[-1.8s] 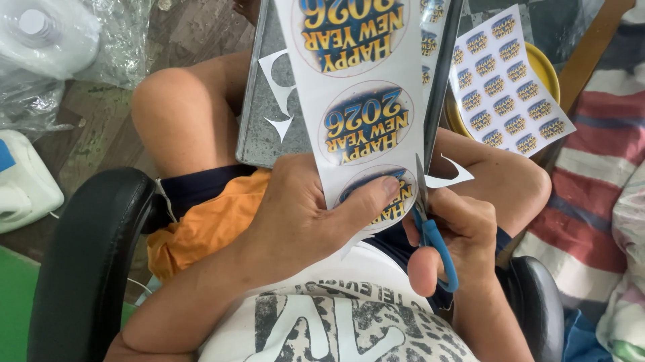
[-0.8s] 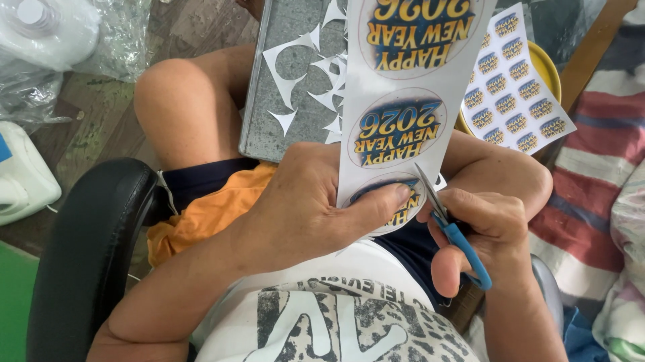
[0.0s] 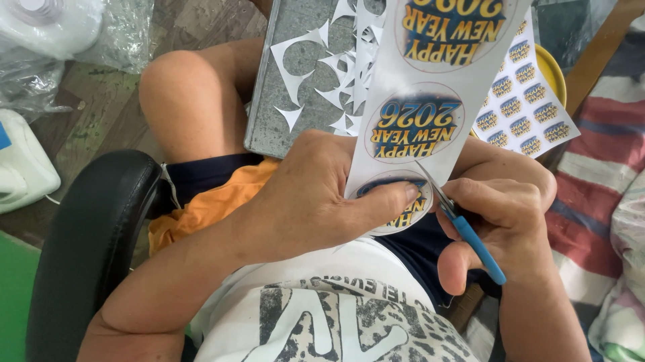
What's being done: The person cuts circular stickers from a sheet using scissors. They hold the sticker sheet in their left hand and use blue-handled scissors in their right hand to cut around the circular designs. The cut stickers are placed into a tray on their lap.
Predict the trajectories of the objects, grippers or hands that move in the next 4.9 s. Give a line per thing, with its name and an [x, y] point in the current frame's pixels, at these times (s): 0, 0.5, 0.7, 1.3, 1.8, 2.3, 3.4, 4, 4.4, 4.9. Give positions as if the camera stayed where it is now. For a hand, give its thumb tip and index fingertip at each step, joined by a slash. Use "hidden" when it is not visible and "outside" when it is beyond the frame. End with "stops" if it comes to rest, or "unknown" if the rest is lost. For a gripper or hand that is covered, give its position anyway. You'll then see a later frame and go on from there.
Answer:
blue-handled scissors: [457, 219] [458, 223] [458, 226] [457, 206] [408, 203] [429, 207] [428, 212] [422, 216] [417, 218] [381, 184]
strip of New Year stickers: [428, 106] [443, 104] [449, 105] [498, 63] [518, 63] [531, 89] [512, 122] [486, 101] [489, 105] [415, 96]
round New Year sticker: [393, 203] [391, 207] [391, 206] [402, 163] [379, 127] [398, 156] [392, 168] [379, 180] [372, 184] [350, 129]
left hand: [409, 192]/[369, 211] [404, 197]/[378, 213] [405, 198]/[367, 205] [391, 145]/[389, 146] [411, 137]/[376, 202] [429, 161]/[401, 191] [415, 174]/[390, 212] [396, 174]/[392, 185] [397, 158]/[393, 161] [366, 105]/[362, 122]
right hand: [453, 284]/[451, 223] [455, 290]/[437, 218] [454, 290]/[437, 220] [455, 225]/[428, 208] [403, 246]/[381, 200] [424, 256]/[419, 226] [417, 258]/[416, 237] [411, 264]/[414, 243] [411, 271]/[406, 245] [395, 200]/[355, 189]

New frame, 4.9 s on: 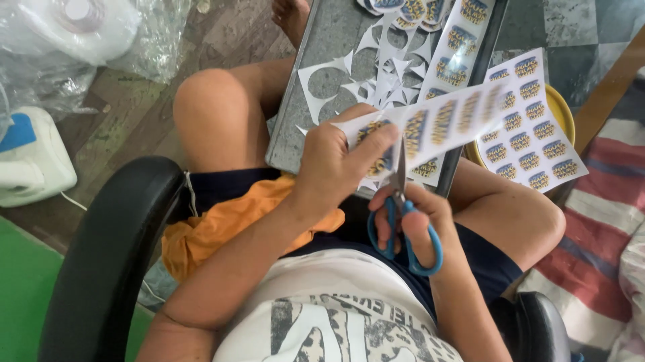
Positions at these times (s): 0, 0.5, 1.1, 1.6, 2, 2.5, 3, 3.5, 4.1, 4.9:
blue-handled scissors: [400, 203] [430, 219] [428, 216] [433, 223] [434, 231] [431, 227] [433, 225] [425, 226] [429, 224] [428, 216]
strip of New Year stickers: [439, 123] [422, 124] [457, 114] [474, 120] [500, 127] [488, 131] [496, 148] [447, 152] [437, 149] [413, 151]
round New Year sticker: [375, 149] [371, 167] [388, 195] [391, 205] [393, 213] [391, 210] [392, 210] [384, 211] [386, 214] [382, 207]
left hand: [392, 128]/[386, 143] [392, 147]/[384, 163] [412, 183]/[406, 198] [418, 191]/[417, 207] [418, 198]/[424, 205] [414, 196]/[419, 212] [416, 200]/[413, 240] [407, 185]/[412, 197] [410, 192]/[406, 236] [399, 187]/[397, 199]
right hand: [416, 220]/[372, 207] [468, 251]/[395, 231] [447, 269]/[408, 230] [466, 291]/[412, 233] [450, 306]/[415, 241] [446, 291]/[419, 247] [442, 290]/[427, 250] [429, 286]/[416, 253] [432, 281]/[418, 241] [422, 279]/[425, 234]

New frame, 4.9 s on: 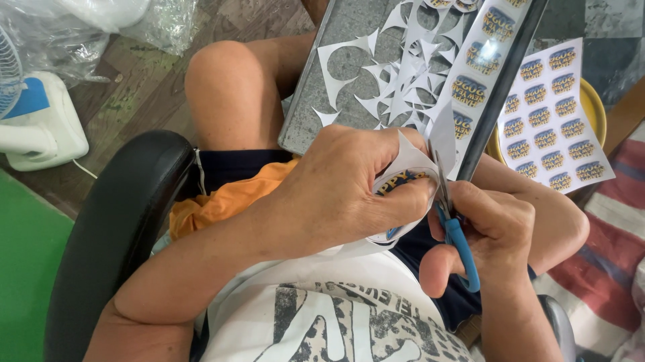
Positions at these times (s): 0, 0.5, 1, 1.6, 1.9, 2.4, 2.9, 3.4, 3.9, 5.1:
blue-handled scissors: [450, 216] [430, 180] [519, 116] [481, 135] [472, 190] [476, 202] [472, 218] [460, 212] [468, 201] [570, 144]
strip of New Year stickers: [441, 146] [354, 211] [439, 118] [370, 128] [350, 128] [346, 82] [426, 33] [422, 27] stops
round New Year sticker: [401, 203] [387, 170] [401, 110] [328, 138] [299, 143] [295, 138] [376, 84] [429, 207] [411, 217] [464, 115]
left hand: [422, 183]/[417, 196] [409, 147]/[403, 158] [428, 71]/[411, 102] [343, 129]/[328, 130] [310, 133]/[298, 139] [315, 114]/[303, 112] [393, 69]/[377, 64] [459, 198]/[451, 192] [431, 200]/[411, 203] [469, 135]/[466, 103]
right hand: [440, 284]/[442, 234] [426, 209]/[432, 205] [472, 97]/[499, 89] [451, 120]/[454, 119] [452, 180]/[452, 179] [458, 193]/[459, 189] [452, 209]/[456, 203] [427, 212]/[441, 195] [434, 201]/[447, 190] [509, 124]/[534, 120]

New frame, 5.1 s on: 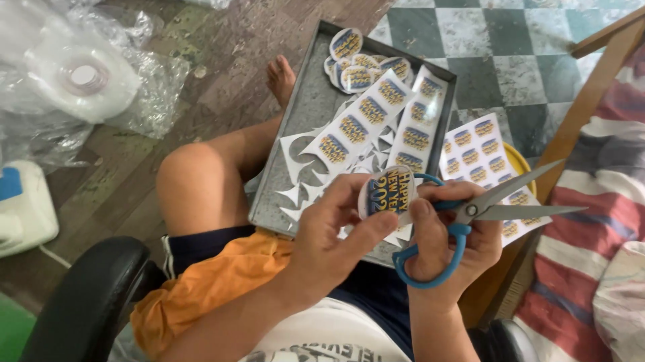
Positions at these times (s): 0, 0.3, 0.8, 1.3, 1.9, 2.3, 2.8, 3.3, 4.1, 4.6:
blue-handled scissors: [467, 214] [448, 219] [462, 204] [397, 252] [405, 257] [408, 265] [406, 270] [407, 273] [397, 273] [401, 268]
round New Year sticker: [389, 197] [369, 204] [375, 228] [362, 215] [373, 232] [373, 235] [369, 236] [367, 240] [356, 236] [362, 242]
left hand: [391, 215]/[388, 189] [376, 210]/[377, 200] [391, 231]/[374, 242] [384, 215]/[374, 217] [389, 232]/[374, 232] [393, 238]/[376, 240] [390, 240]/[372, 247] [385, 245]/[361, 254] [378, 237]/[365, 244] [382, 244]/[362, 252]
right hand: [423, 202]/[441, 197] [408, 211]/[425, 206] [413, 202]/[438, 191] [383, 290]/[382, 230] [393, 300]/[385, 252] [400, 306]/[397, 272] [394, 317]/[392, 285] [396, 319]/[397, 293] [388, 321]/[394, 300] [395, 318]/[396, 285]

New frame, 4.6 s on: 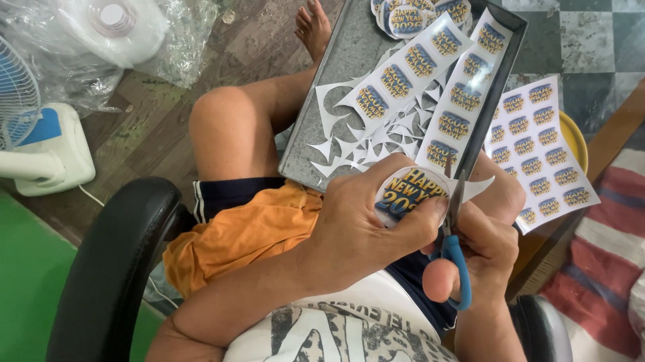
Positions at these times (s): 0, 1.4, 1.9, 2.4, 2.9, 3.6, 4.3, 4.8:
blue-handled scissors: [448, 231] [448, 235] [448, 228] [450, 229] [451, 224] [490, 202] [586, 340] outside
round New Year sticker: [411, 198] [402, 194] [409, 198] [411, 200] [407, 200] [425, 173] [456, 337] outside
left hand: [436, 201]/[410, 209] [427, 198]/[425, 192] [436, 197]/[431, 202] [436, 198]/[435, 206] [428, 200]/[429, 199] [428, 158]/[470, 155] [457, 360]/[452, 340] outside/[450, 360]
right hand: [442, 281]/[437, 249] [444, 278]/[444, 259] [450, 288]/[434, 244] [453, 285]/[443, 250] [447, 272]/[453, 234] [449, 214]/[452, 192] [509, 314]/[537, 307] outside/[441, 351]

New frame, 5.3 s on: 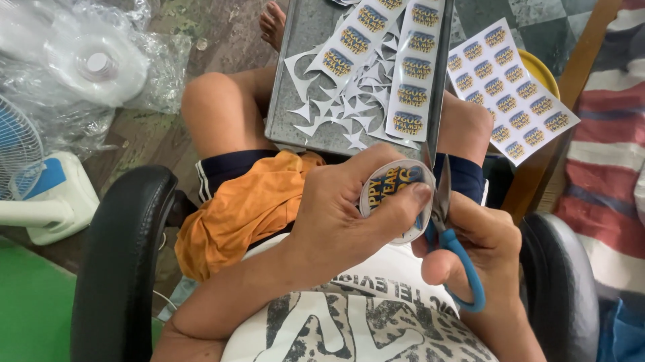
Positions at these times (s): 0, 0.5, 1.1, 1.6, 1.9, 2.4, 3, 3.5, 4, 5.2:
blue-handled scissors: [441, 227] [435, 171] [429, 139] [424, 137] [425, 142] [426, 144] [423, 143] [422, 139] [415, 144] [462, 184]
strip of New Year stickers: [362, 30] [362, 30] [362, 30] [362, 30] [362, 30] [362, 30] [362, 30] [362, 30] [362, 30] [377, 30]
round New Year sticker: [398, 200] [398, 155] [395, 120] [388, 121] [390, 123] [390, 123] [389, 121] [386, 120] [381, 125] [362, 21]
left hand: [423, 189]/[413, 196] [417, 135]/[415, 141] [412, 97]/[413, 105] [403, 97]/[404, 107] [405, 100]/[404, 109] [404, 101]/[404, 113] [407, 97]/[407, 103] [405, 97]/[407, 104] [399, 105]/[398, 112] [359, 66]/[335, 40]
right hand: [439, 272]/[427, 246] [432, 197]/[425, 190] [423, 157]/[423, 167] [418, 154]/[416, 163] [419, 160]/[420, 168] [421, 159]/[442, 172] [423, 160]/[417, 171] [427, 151]/[412, 169] [413, 154]/[430, 172] [444, 183]/[447, 194]

